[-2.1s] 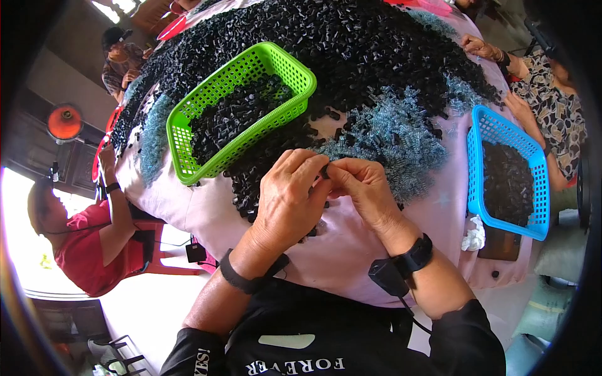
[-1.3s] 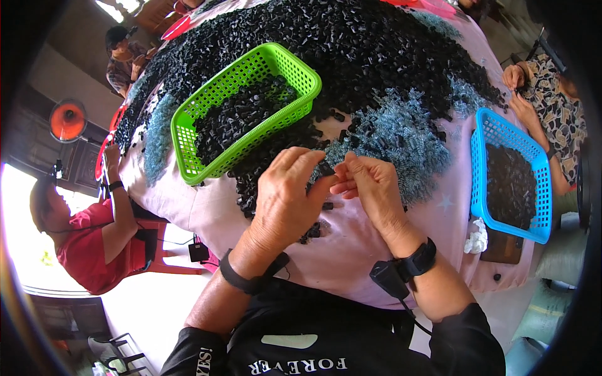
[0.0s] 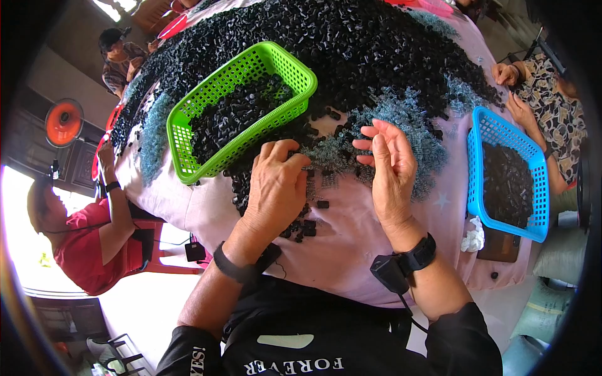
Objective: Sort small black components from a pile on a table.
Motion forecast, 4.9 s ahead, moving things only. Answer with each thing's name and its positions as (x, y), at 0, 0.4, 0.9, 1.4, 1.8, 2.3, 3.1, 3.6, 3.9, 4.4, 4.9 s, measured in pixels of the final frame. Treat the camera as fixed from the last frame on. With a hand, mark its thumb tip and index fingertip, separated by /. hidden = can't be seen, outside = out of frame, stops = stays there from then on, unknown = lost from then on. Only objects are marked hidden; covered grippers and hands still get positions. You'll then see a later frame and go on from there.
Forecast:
left hand: (299, 174)/(305, 162) (314, 178)/(329, 160) (354, 142)/(372, 120) (325, 154)/(330, 148) (371, 156)/(390, 143) (337, 157)/(347, 150) (391, 214)/(395, 207) (383, 211)/(388, 205) (352, 201)/(359, 198) (276, 168)/(274, 165) (292, 154)/(303, 140)
right hand: (380, 131)/(368, 128) (312, 201)/(309, 205) (313, 224)/(308, 224) (313, 225)/(311, 225) (322, 252)/(307, 256) (312, 258)/(304, 261) (306, 273)/(296, 272) (311, 274)/(296, 273) (313, 270)/(301, 271) (312, 202)/(305, 208) (319, 190)/(313, 193)

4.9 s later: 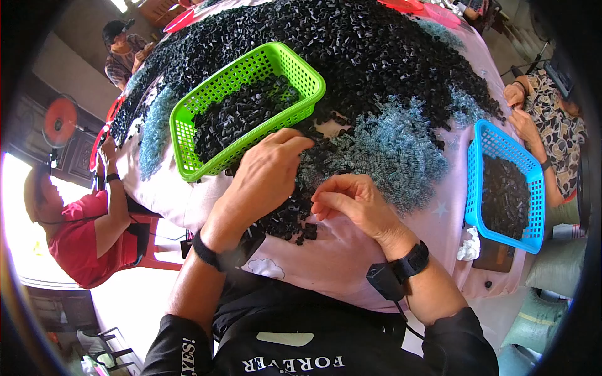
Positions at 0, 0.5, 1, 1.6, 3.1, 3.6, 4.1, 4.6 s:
left hand: (296, 157)/(308, 143) (337, 139)/(346, 132) (365, 134)/(381, 128) (358, 124)/(367, 117) (316, 135)/(317, 145) (329, 139)/(329, 134) (284, 168)/(287, 151) (315, 160)/(319, 148)
right hand: (321, 194)/(315, 197) (323, 187)/(322, 181) (325, 190)/(325, 181) (324, 189)/(325, 183) (335, 181)/(334, 169) (324, 195)/(321, 180) (319, 201)/(316, 187) (370, 155)/(361, 146)

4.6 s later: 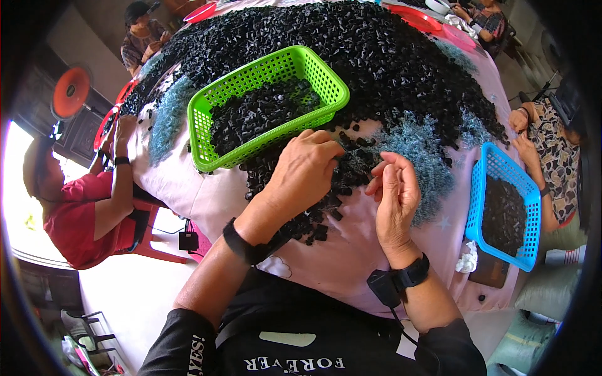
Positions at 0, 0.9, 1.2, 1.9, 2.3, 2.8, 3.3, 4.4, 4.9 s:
small black plastic component: hidden (392, 204) (392, 204) (386, 222) (382, 215) (377, 205) (381, 202) hidden hidden
left hand: (333, 164)/(338, 153) (361, 173)/(361, 164) (363, 162)/(360, 155) (385, 217)/(385, 213) (363, 191)/(364, 186) (374, 201)/(374, 195) (380, 193)/(375, 193) (339, 184)/(349, 186) (344, 194)/(353, 188)
right hand: (387, 165)/(378, 155) (328, 206)/(332, 192) (315, 219)/(317, 210) (316, 219)/(311, 212) (313, 224)/(314, 226) (311, 252)/(319, 252) (316, 262)/(318, 265) (374, 223)/(352, 239) (433, 167)/(410, 184)

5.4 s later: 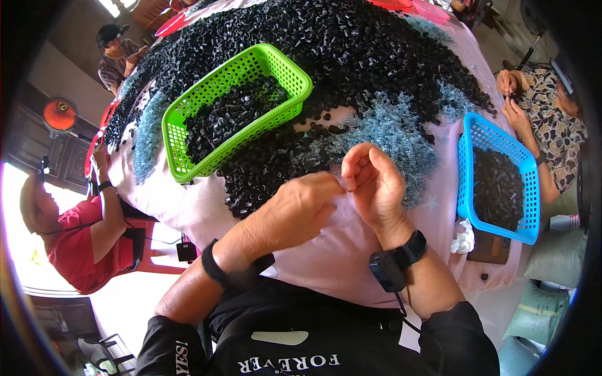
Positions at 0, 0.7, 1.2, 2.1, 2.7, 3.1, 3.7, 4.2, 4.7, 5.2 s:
left hand: (327, 206)/(338, 196) (318, 188)/(331, 172) (316, 221)/(325, 207) (275, 184)/(282, 184) (280, 184)/(281, 177) (307, 180)/(313, 168) (308, 166)/(314, 155) (293, 153)/(299, 142) (324, 141)/(346, 111) (307, 145)/(312, 140)
right hand: (376, 146)/(353, 158) (376, 141)/(351, 136) (357, 147)/(341, 157) (331, 162)/(325, 163) (349, 149)/(340, 147) (341, 158)/(334, 157) (343, 158)/(340, 150) (326, 170)/(321, 155) (316, 189)/(322, 171) (313, 195)/(315, 173)

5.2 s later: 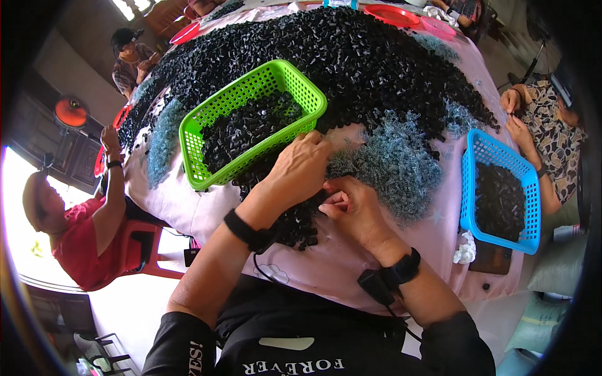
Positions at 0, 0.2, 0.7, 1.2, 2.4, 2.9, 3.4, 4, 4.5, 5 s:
left hand: (320, 160)/(325, 155) (309, 169)/(311, 164) (290, 177)/(299, 164) (314, 161)/(328, 149) (325, 168)/(317, 168) (281, 182)/(283, 173) (286, 175)/(294, 160) (317, 188)/(321, 174) (319, 184)/(324, 173) (308, 182)/(312, 173)
right hand: (324, 207)/(327, 186) (324, 209)/(320, 188) (324, 209)/(332, 198) (318, 218)/(308, 196) (320, 220)/(310, 197) (316, 224)/(309, 190) (325, 204)/(322, 170) (339, 178)/(332, 171) (332, 185)/(328, 177) (345, 170)/(341, 167)

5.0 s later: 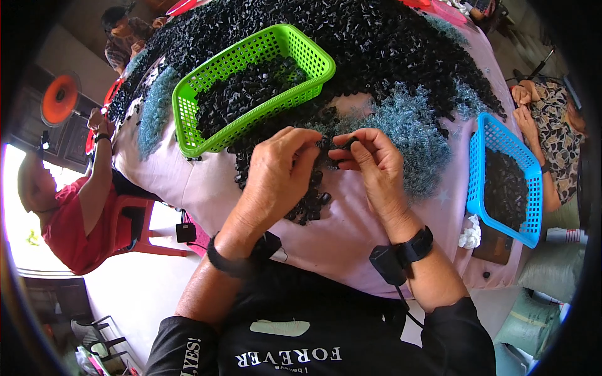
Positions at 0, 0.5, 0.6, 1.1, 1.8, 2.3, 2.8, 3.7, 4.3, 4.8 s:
small black plastic component: (349, 143) (361, 138) (362, 140) (350, 150) (365, 145) (346, 151) (372, 132) (351, 149) (361, 144) (361, 114)
left hand: (312, 149)/(317, 140) (314, 211)/(323, 202) (307, 198)/(316, 189) (331, 166)/(335, 155) (304, 143)/(310, 136) (314, 143)/(319, 139) (323, 209)/(337, 198) (288, 189)/(298, 176) (278, 197)/(284, 193) (345, 233)/(358, 213)
right hand: (353, 139)/(348, 135) (359, 141)/(353, 135) (359, 142)/(354, 138) (353, 146)/(349, 143) (361, 145)/(358, 140) (346, 149)/(339, 146) (372, 133)/(363, 127) (349, 151)/(341, 147) (360, 144)/(352, 141) (364, 113)/(355, 108)

